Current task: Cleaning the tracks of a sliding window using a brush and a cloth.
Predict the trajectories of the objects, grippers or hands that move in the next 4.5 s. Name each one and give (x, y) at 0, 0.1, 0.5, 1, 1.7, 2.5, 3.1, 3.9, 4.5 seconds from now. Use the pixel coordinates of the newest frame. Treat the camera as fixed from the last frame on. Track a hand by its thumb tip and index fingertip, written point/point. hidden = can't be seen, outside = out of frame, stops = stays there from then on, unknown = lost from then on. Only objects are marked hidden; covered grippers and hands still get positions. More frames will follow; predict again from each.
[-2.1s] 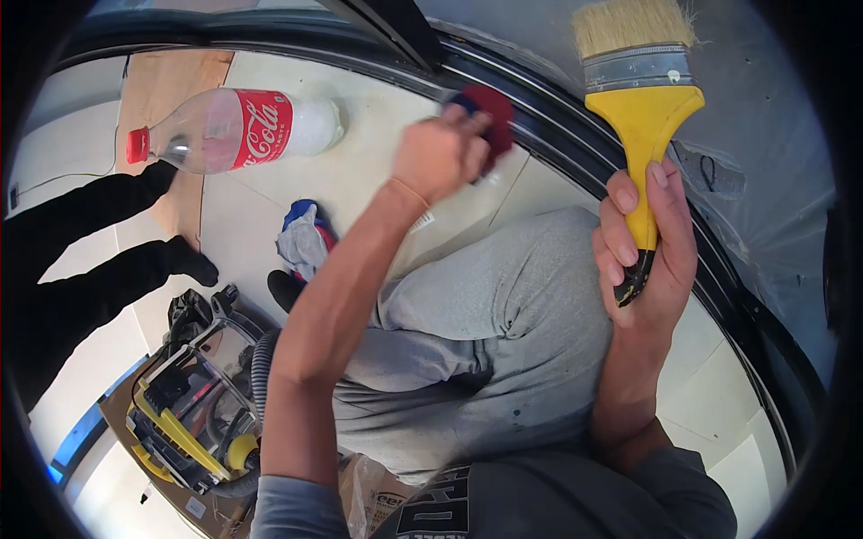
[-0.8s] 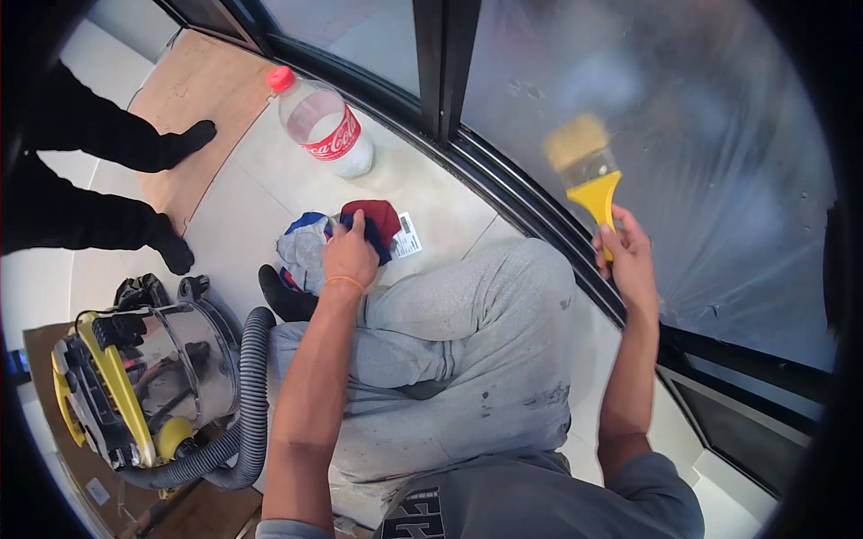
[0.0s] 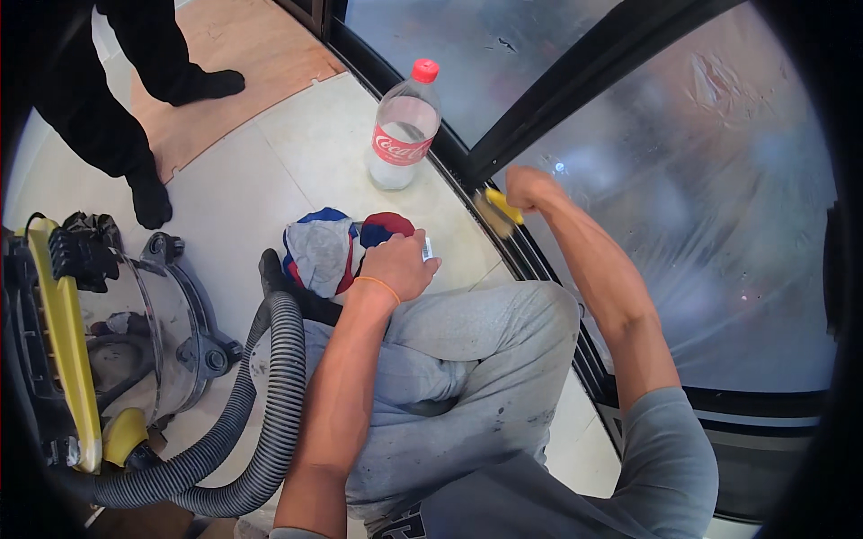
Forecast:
yellow-handled paintbrush: (502, 206) (495, 202) (530, 260) (519, 241) (529, 223) (527, 204) (473, 260) (605, 323) (597, 324)
left hand: (433, 257)/(413, 244) (434, 257)/(415, 244) (438, 259)/(419, 241) (438, 259)/(419, 241) (433, 261)/(416, 249) (430, 258)/(414, 244) (466, 252)/(469, 258) (484, 275)/(488, 278) (486, 292)/(478, 281)
right hand: (523, 205)/(519, 203) (524, 203)/(523, 201) (548, 246)/(553, 243) (535, 234)/(533, 229) (547, 211)/(549, 214) (532, 211)/(530, 215) (465, 317)/(504, 277) (609, 340)/(619, 334) (593, 317)/(597, 319)

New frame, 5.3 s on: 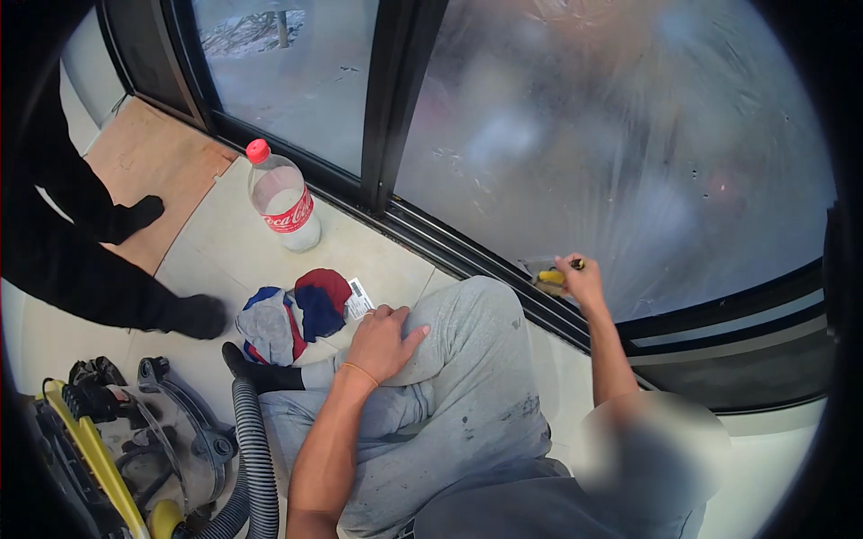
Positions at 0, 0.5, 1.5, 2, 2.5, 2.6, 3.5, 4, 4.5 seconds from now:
yellow-handled paintbrush: (554, 276) (452, 209) (375, 300) (379, 293) (387, 295) (389, 294) (362, 305) stops
black-framed sliding glass panel: (294, 74) (294, 74) (294, 74) (294, 74) (294, 74) (294, 74) (460, 85) (546, 149) (594, 172)
left hand: (425, 328)/(402, 306) (426, 326)/(397, 315) (400, 302)/(389, 288) (402, 300)/(385, 288) (406, 300)/(379, 306) (409, 298)/(381, 303) (387, 304)/(377, 298) (389, 302)/(378, 298) (383, 299)/(375, 295)
right hand: (552, 251)/(555, 264) (462, 178)/(464, 183) (365, 340)/(358, 299) (383, 306)/(375, 282) (443, 172)/(446, 164) (447, 163)/(451, 147) (580, 235)/(591, 211) (640, 283)/(652, 265) (661, 300)/(680, 286)

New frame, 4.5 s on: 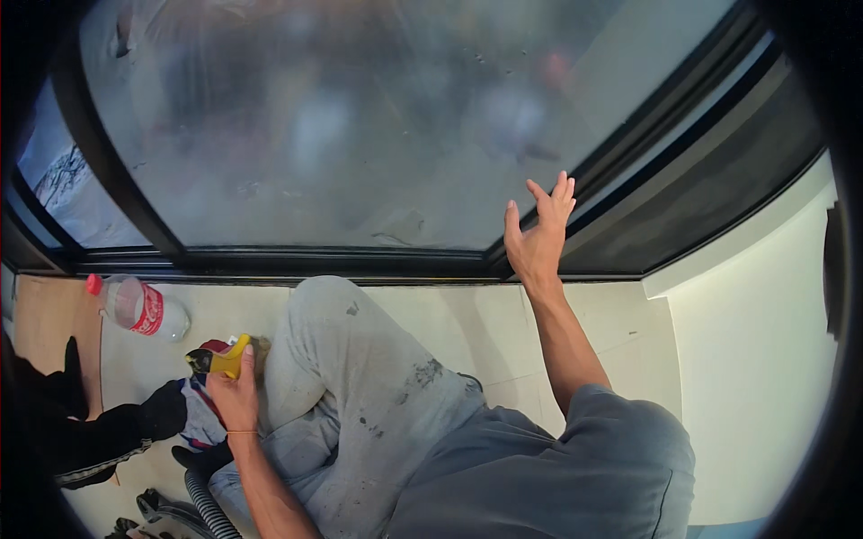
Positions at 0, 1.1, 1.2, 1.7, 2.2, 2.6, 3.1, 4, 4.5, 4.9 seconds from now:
yellow-handled paintbrush: (232, 358) (260, 343) (265, 349) (266, 355) (271, 340) (296, 240) (311, 249) (156, 231) (217, 270) (193, 224)
black-framed sliding glass panel: (371, 121) (437, 67) (456, 62) (533, 109) (522, 163) stops
left hand: (246, 346)/(242, 344) (272, 344)/(257, 344) (275, 348)/(261, 346) (276, 351)/(262, 351) (279, 340)/(258, 322) (228, 340)/(195, 343) (263, 312)/(237, 301) (282, 311)/(256, 297) stops
right hand: (515, 203)/(529, 178) (265, 224)/(272, 203) (276, 225)/(287, 204) (345, 228)/(360, 205) (273, 365)/(238, 324) (293, 241)/(299, 230) (296, 246)/(308, 249) (139, 196)/(154, 208) (205, 278)/(217, 273) (175, 182)/(195, 193)

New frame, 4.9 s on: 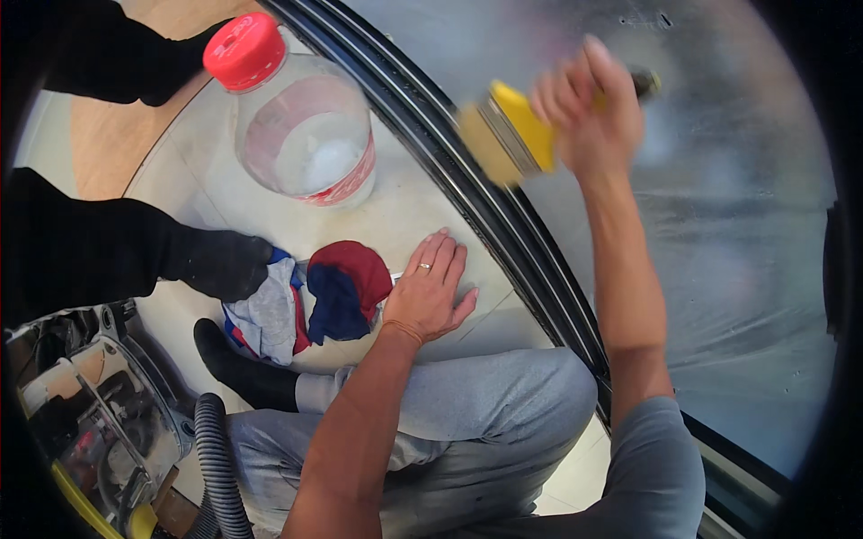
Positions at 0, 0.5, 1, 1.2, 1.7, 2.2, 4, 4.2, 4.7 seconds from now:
yellow-handled paintbrush: (533, 127) (460, 95) (612, 256) (580, 237) (467, 63) (638, 266) (485, 133) (439, 8) (589, 216)
left hand: (472, 288)/(460, 243) (473, 290)/(463, 247) (462, 286)/(458, 245) (464, 286)/(460, 245) (462, 286)/(459, 245) stops
right hand: (580, 51)/(583, 101) (447, 31)/(456, 67) (645, 207)/(628, 248) (575, 203)/(572, 234) outside/(477, 19) (677, 232)/(683, 233) (475, 119)/(490, 141) (421, 0)/(428, 28) (571, 171)/(575, 209)

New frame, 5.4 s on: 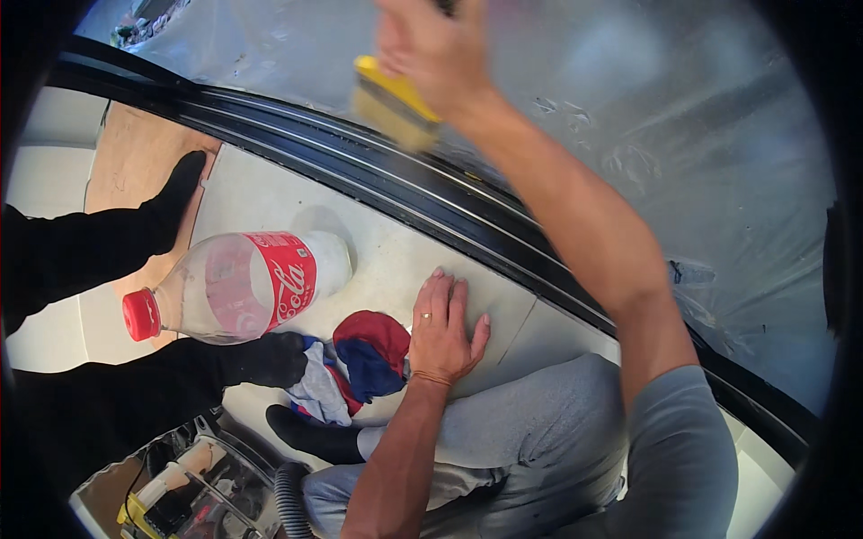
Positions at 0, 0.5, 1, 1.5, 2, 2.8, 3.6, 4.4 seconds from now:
yellow-handled paintbrush: (402, 89) (405, 188) (451, 77) (521, 235) (516, 198) (608, 250) (521, 205) (437, 98)
right hand: (368, 1)/(386, 51) (359, 193)/(385, 187) outside/(485, 17) (487, 269)/(518, 274) (513, 199)/(521, 200) (621, 268)/(612, 272) (492, 165)/(517, 201) (365, 111)/(403, 140)

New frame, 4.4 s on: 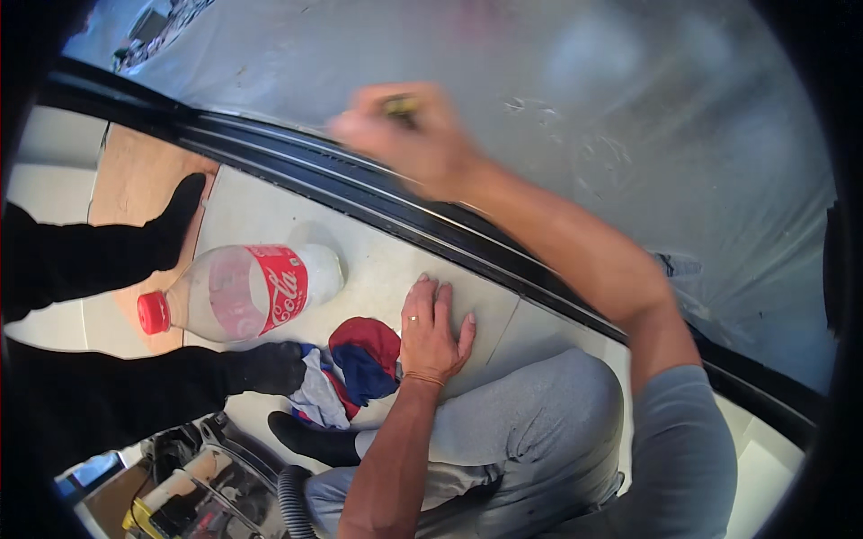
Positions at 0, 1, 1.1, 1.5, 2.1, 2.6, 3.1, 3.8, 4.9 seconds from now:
yellow-handled paintbrush: (402, 116) (381, 74) (429, 138) (417, 150) (399, 129) (296, 142) (406, 180) (282, 127) (287, 137)
right hand: (338, 133)/(376, 156) (354, 18)/(369, 58) (435, 46)/(459, 105) (399, 81)/(412, 112) (375, 61)/(417, 112) (265, 138)/(286, 142) (372, 170)/(403, 186) (265, 134)/(280, 132) (271, 139)/(288, 139)

